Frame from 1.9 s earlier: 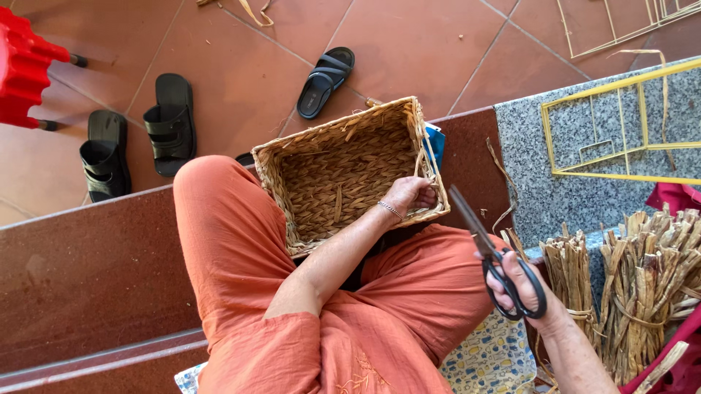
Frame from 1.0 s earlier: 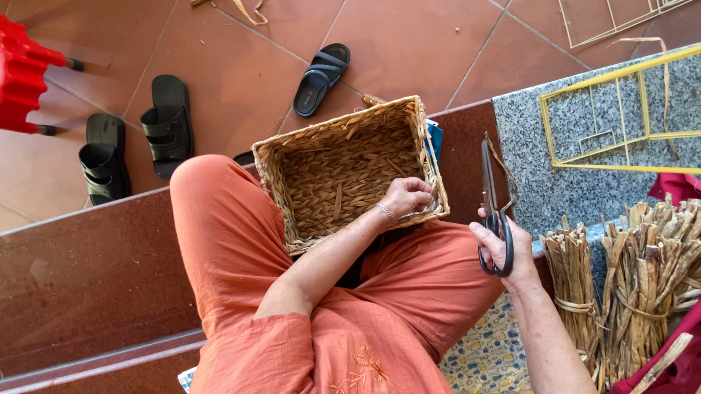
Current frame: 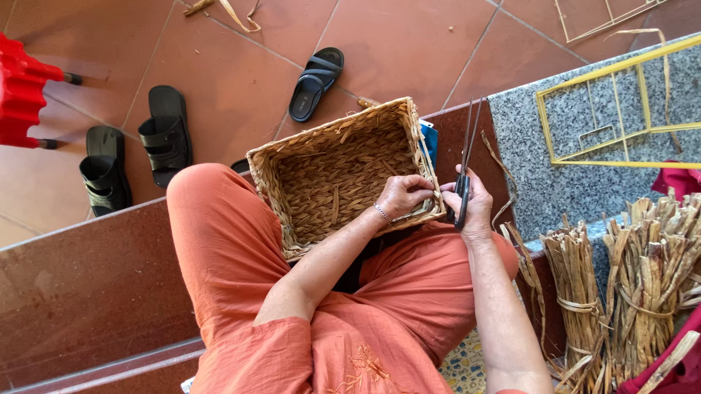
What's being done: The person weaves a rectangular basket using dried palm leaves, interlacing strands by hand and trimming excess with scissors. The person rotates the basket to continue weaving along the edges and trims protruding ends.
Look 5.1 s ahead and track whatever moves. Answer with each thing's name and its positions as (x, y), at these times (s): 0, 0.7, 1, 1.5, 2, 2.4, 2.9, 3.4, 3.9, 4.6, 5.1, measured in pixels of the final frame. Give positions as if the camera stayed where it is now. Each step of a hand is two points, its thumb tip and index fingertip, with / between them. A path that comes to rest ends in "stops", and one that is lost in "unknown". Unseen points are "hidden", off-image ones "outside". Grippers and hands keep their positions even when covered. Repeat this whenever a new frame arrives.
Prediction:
woven rectangular basket: (345, 176) (345, 175) (345, 177) (346, 177) (340, 162) (383, 149) (385, 148) (391, 144) (387, 144) (495, 161) (511, 203)
black scissors: (464, 175) (473, 171) (474, 173) (491, 173) (566, 173) (567, 184) (534, 192) (520, 195) (545, 209) outside hidden
left hand: (432, 194)/(430, 187) (433, 193)/(425, 190) (431, 193)/(423, 189) (434, 191)/(426, 189) (412, 172)/(409, 169) (412, 161)/(407, 160) (403, 160)/(401, 162) (403, 162)/(404, 163) (414, 162)/(416, 158) (466, 196)/(472, 184) (477, 225)/(484, 205)
right hand: (444, 192)/(458, 166) (443, 193)/(455, 168) (442, 193)/(453, 168) (444, 193)/(456, 169) (430, 171)/(447, 147) (445, 159)/(463, 142) (432, 166)/(450, 144) (423, 172)/(443, 144) (436, 173)/(456, 159) (501, 241)/(536, 240) (516, 322)/(524, 311)

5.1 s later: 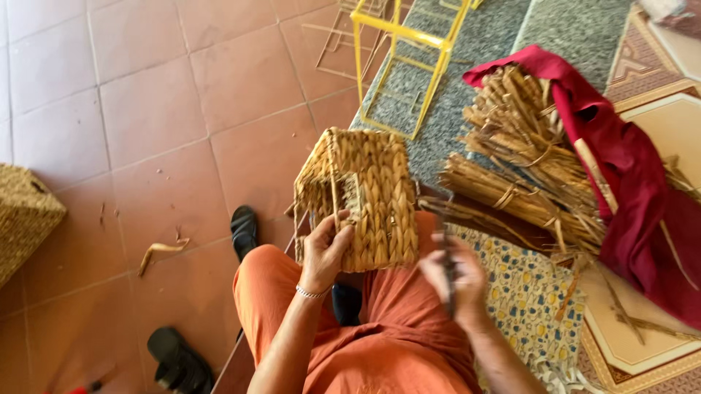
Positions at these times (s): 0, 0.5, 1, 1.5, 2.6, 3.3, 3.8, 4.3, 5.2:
woven rectangular basket: (356, 199) (368, 214) (362, 218) (357, 223) (345, 231) (353, 227) (353, 221) (346, 236) (340, 236)
black scissors: (447, 266) (507, 309) (496, 312) stops
left hand: (349, 229)/(348, 214) (329, 229)/(338, 218) (317, 231)/(324, 223) (317, 245)/(324, 256) (315, 276)/(278, 254) (334, 280)/(275, 245) (342, 281)/(281, 244) (331, 300)/(265, 258) (328, 278)/(258, 252)
right hand: (437, 261)/(431, 248) (497, 324)/(519, 308) (452, 273)/(467, 244) (380, 255)/(405, 180) (395, 245)/(406, 201) (397, 268)/(421, 227) (388, 266)/(409, 224) (389, 285)/(407, 251) (386, 269)/(400, 221)

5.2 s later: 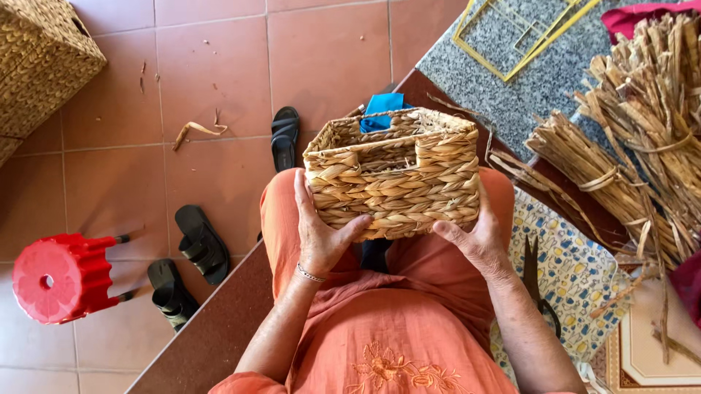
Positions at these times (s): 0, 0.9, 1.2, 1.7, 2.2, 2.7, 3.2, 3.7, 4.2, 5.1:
woven rectangular basket: (392, 175) (401, 182) (402, 201) (386, 208) (439, 219) (487, 237) (565, 252) (622, 247) outside outside
dried palm leaf strand: hidden hidden hidden hidden hidden hidden hidden (633, 257) (501, 238) (543, 246)
left hand: (367, 218)/(295, 171) (374, 215)/(304, 170) (373, 213)/(305, 169) (371, 231)/(302, 186) (355, 220)/(319, 178) (325, 159)/(319, 132) (364, 172)/(364, 136) (394, 191)/(400, 147) (481, 231)/(491, 215) (529, 227)/(532, 229)
right hand: (437, 226)/(465, 174) (422, 215)/(475, 173) (421, 213)/(474, 173) (423, 224)/(474, 175) (429, 224)/(481, 171) (446, 242)/(461, 214) (621, 209)/(625, 208) (636, 198)/(638, 205) (501, 242)/(508, 238) (558, 276)/(568, 278)

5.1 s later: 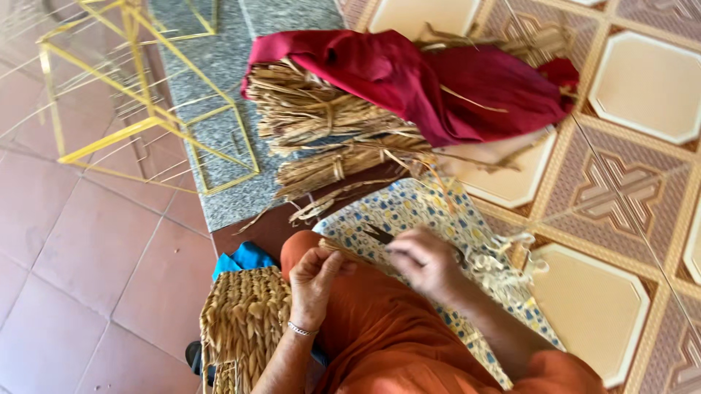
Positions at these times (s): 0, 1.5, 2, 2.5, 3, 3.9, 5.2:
black scissors: (392, 241) (392, 241) (392, 241) (392, 241) (392, 241) (418, 259) (411, 245)
dried palm leaf strand: (356, 254) (394, 243) (396, 240) (392, 209) (392, 212) (320, 209) (329, 224)
left hand: (336, 256)/(341, 253) (390, 241)/(389, 239) (380, 232)/(385, 233) (298, 216)/(310, 221) (264, 217)/(273, 214) (285, 213)/(295, 205) (287, 219)/(297, 217)
right hand: (386, 255)/(390, 250) (402, 240)/(403, 236) (416, 231)/(413, 234) (497, 192)/(488, 195) (599, 202)/(594, 199) (438, 296)/(433, 274) (441, 242)/(401, 256)

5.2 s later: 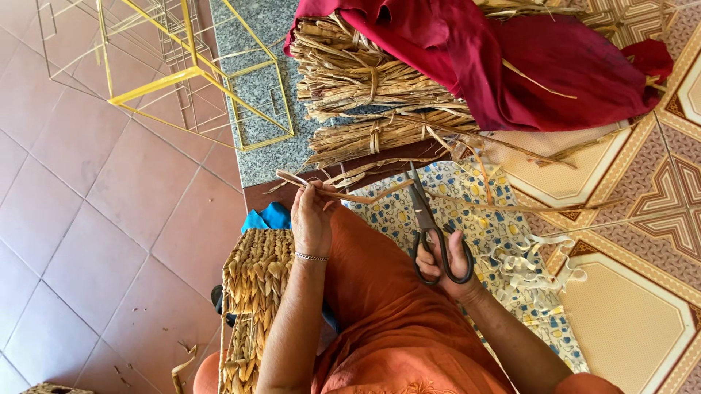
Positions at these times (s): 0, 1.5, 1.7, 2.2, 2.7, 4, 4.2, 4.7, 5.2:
woven rectangular basket: (254, 306) (254, 306) (254, 306) (254, 306) (254, 306) (254, 306) (269, 317) stops
black scissors: (429, 228) (434, 218) (434, 215) (435, 225) (455, 224) stops
dried palm leaf strand: (348, 197) (349, 183) (349, 183) (342, 178) (376, 227) (300, 275) (297, 278) (285, 290) (291, 289)
left hand: (307, 187)/(317, 186) (307, 184)/(316, 179) (309, 184)/(316, 181) (312, 182)/(316, 179) (373, 232)/(370, 228) (263, 308)/(262, 290) (281, 291)/(286, 280) (284, 292)/(289, 273) (286, 296)/(291, 270)
right hand: (462, 229)/(419, 237) (466, 226)/(419, 210) (459, 224)/(418, 208) (431, 239)/(442, 218) (424, 208)/(405, 215) (309, 274)/(308, 271) (307, 278)/(297, 274) (295, 290)/(279, 287) (296, 286)/(277, 289)

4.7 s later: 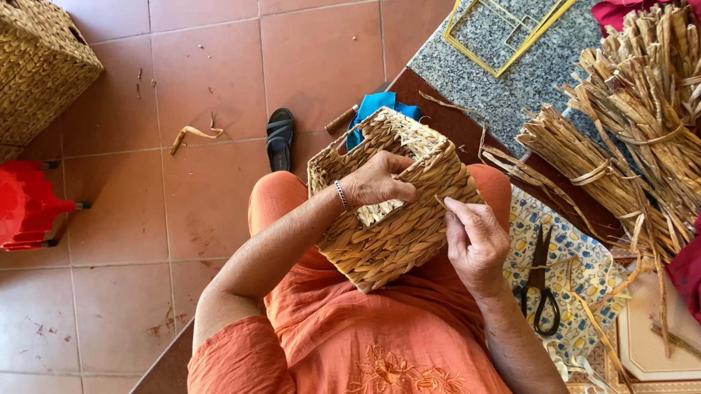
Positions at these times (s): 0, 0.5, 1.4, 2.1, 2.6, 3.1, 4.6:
woven rectangular basket: (394, 200) (396, 202) (387, 197) (379, 201) (377, 205) (382, 198) (382, 193)
dried palm leaf strand: (444, 204) (440, 205) (433, 197) (431, 196) (427, 203) (435, 200) (415, 201)
left hand: (414, 195)/(424, 184) (416, 201)/(431, 184) (407, 183)/(424, 181) (416, 195)/(427, 185) (418, 199)/(434, 183) (392, 190)/(397, 196) (400, 201)/(407, 187)
right hand: (447, 211)/(449, 198) (440, 207)/(434, 194) (433, 207)/(432, 191) (433, 196)/(439, 195) (428, 207)/(430, 200) (441, 205)/(446, 199) (428, 212)/(435, 231)

